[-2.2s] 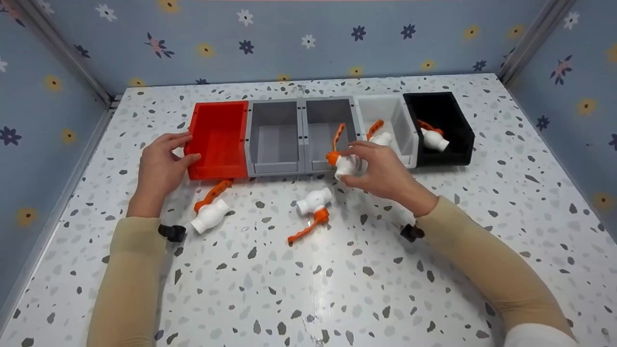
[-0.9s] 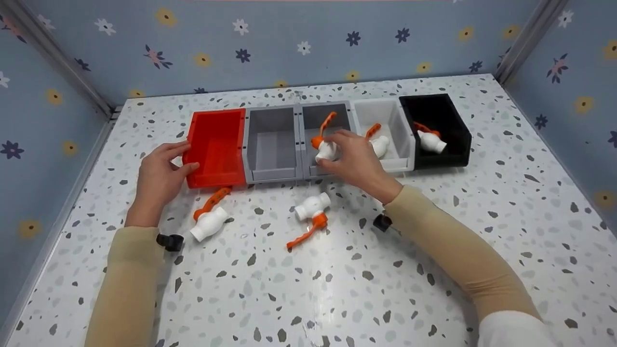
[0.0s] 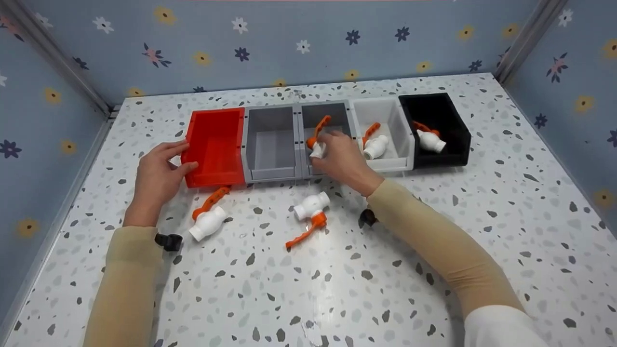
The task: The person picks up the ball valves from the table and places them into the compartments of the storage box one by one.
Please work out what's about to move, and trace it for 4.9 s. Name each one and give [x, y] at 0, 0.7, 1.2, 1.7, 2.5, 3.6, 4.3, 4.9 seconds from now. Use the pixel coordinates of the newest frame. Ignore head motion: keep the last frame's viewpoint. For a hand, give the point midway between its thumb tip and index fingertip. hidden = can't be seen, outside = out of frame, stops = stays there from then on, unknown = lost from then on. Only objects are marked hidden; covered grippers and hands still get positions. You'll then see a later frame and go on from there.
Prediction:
right hand: [307, 147] [306, 146] [306, 145] [305, 146] [301, 149] [326, 138] [361, 128] [410, 118]

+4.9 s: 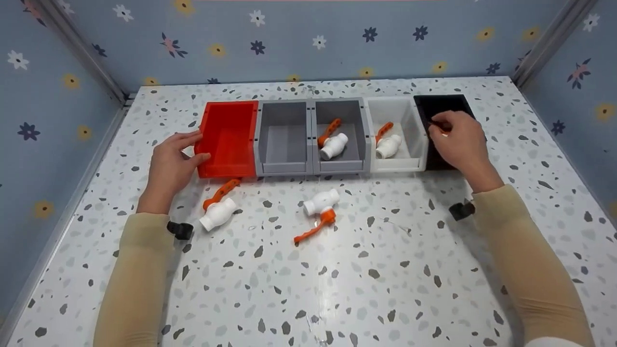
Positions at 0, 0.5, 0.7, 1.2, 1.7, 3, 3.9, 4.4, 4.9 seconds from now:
left hand: [200, 139] [200, 139] [200, 138] [200, 139] [199, 139] [246, 152] [300, 184] [305, 203] [310, 205]
right hand: [425, 118] [451, 119] [457, 121] [469, 124] stops

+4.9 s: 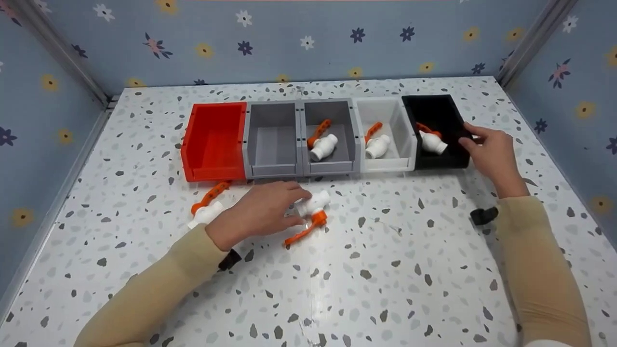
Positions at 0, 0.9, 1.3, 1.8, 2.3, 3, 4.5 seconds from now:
white ball valve with orange handle: [313, 206] [313, 206] [313, 206] [312, 203] [306, 194] [298, 180] [267, 142]
left hand: [301, 207] [315, 201] [314, 200] [311, 198] [305, 190] [295, 177] [265, 136]

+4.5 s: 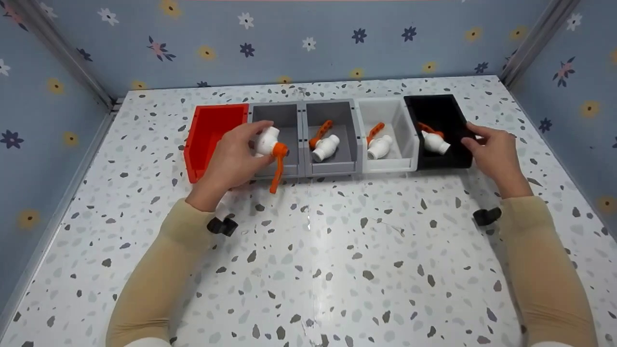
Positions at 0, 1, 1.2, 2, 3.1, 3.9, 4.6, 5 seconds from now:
white ball valve with orange handle: [269, 143] [257, 128] [259, 128] [273, 120] [281, 123] [283, 126] stops
left hand: [267, 137] [253, 121] [255, 120] [270, 114] [276, 117] stops

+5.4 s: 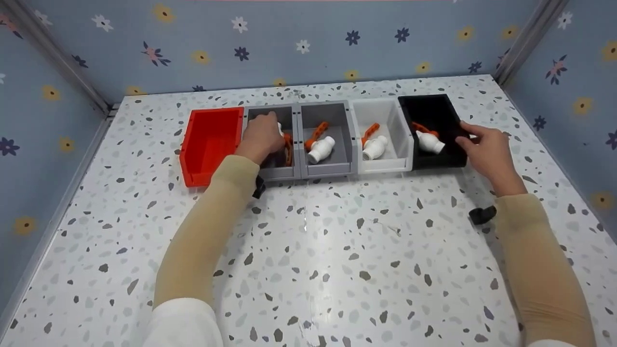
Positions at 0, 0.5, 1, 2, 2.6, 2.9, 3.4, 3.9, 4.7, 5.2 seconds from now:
left hand: [272, 126] [272, 125] [271, 123] [245, 139] [228, 160] [222, 173] [216, 195] [216, 201] [215, 212] [210, 216]

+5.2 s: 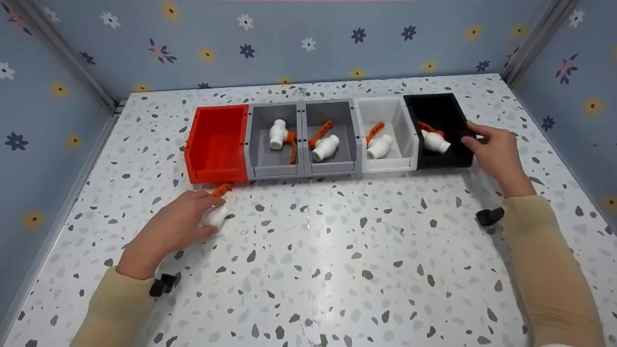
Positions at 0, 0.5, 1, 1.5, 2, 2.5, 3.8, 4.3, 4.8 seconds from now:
white ball valve with orange handle: [213, 215] [213, 214] [214, 214] [215, 213] [215, 211] [217, 211] [217, 181] [216, 170] [216, 159]
left hand: [214, 212] [217, 212] [218, 211] [221, 208] [221, 208] [222, 209] [218, 181] [219, 170] [219, 159]

